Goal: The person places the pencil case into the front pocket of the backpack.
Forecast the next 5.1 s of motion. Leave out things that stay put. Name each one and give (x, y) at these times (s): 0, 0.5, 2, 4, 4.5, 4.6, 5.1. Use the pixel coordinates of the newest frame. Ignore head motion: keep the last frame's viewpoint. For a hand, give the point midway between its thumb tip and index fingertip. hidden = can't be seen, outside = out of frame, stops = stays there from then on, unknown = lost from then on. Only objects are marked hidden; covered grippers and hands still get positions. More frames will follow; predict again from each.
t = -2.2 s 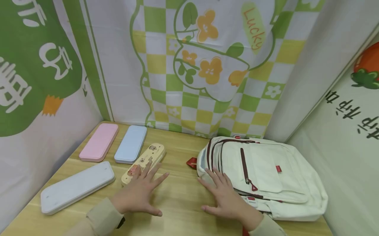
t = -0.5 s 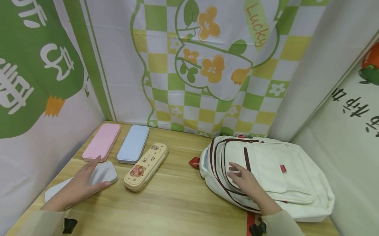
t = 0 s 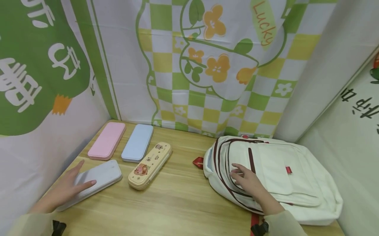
white pencil case: (89, 184) (89, 184) (87, 183) hidden hidden hidden (117, 148)
left hand: (93, 169) (82, 177) (68, 187) unknown
right hand: (233, 168) (232, 169) (231, 174) (239, 167) (245, 164) stops

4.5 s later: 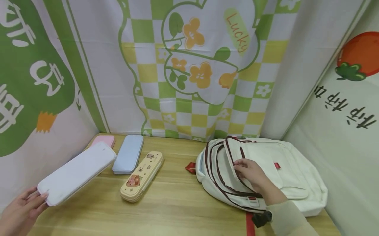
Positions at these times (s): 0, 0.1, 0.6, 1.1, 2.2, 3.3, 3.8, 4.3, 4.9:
white pencil case: hidden hidden (106, 160) (125, 155) (172, 158) (206, 165) (218, 171) (227, 175) (233, 177)
right hand: (235, 165) (236, 164) (237, 164) (238, 163) (243, 162) (246, 160) (246, 160) stops

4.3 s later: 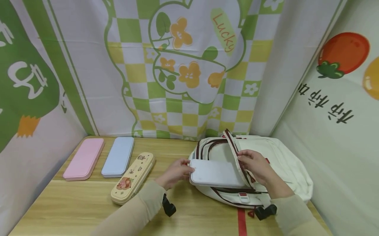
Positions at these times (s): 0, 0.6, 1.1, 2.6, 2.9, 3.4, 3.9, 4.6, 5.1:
white pencil case: (218, 173) (224, 174) (227, 173) stops
left hand: (196, 166) (203, 167) (212, 165) (224, 169) (223, 170) (216, 167) (204, 162) (171, 160) (148, 157)

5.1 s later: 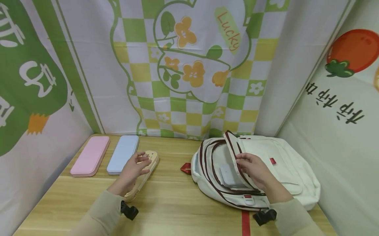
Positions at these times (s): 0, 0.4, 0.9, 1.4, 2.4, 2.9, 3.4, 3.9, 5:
yellow cartoon pencil case: (142, 174) (142, 174) (142, 174) (142, 174) (138, 176) (138, 174) (139, 172) (141, 170) (169, 154)
left hand: (151, 156) (131, 160) (118, 171) (125, 179) (133, 187) (131, 185) (124, 180) (120, 179) (149, 159)

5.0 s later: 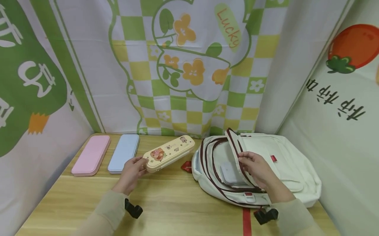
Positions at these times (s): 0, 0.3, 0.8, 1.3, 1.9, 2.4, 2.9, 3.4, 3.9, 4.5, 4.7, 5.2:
yellow cartoon pencil case: (169, 153) (177, 151) (186, 149) (197, 149) (207, 150) (215, 152) (218, 152) (220, 151) (218, 153) (217, 155) (219, 156) (221, 158)
cream backpack with maroon zippers: (256, 170) (257, 170) (257, 170) (257, 170) (256, 170) (256, 170) (256, 171) (256, 170) (255, 172) (256, 177) stops
left hand: (149, 158) (158, 155) (166, 150) (177, 147) (188, 147) (196, 146) (200, 146) (208, 145) (209, 146) (211, 148) (214, 149) (218, 152)
right hand: (239, 157) (240, 157) (241, 156) (242, 157) (243, 156) (243, 156) (245, 156) (241, 157) (235, 159) (234, 166) stops

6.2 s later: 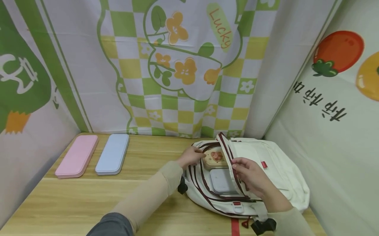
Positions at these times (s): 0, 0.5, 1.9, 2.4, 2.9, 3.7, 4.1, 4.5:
left hand: (206, 153) (186, 147) (117, 148) (109, 154) (109, 161) (109, 167) (109, 164) (106, 162)
right hand: (233, 164) (238, 162) (252, 163) (253, 163) stops

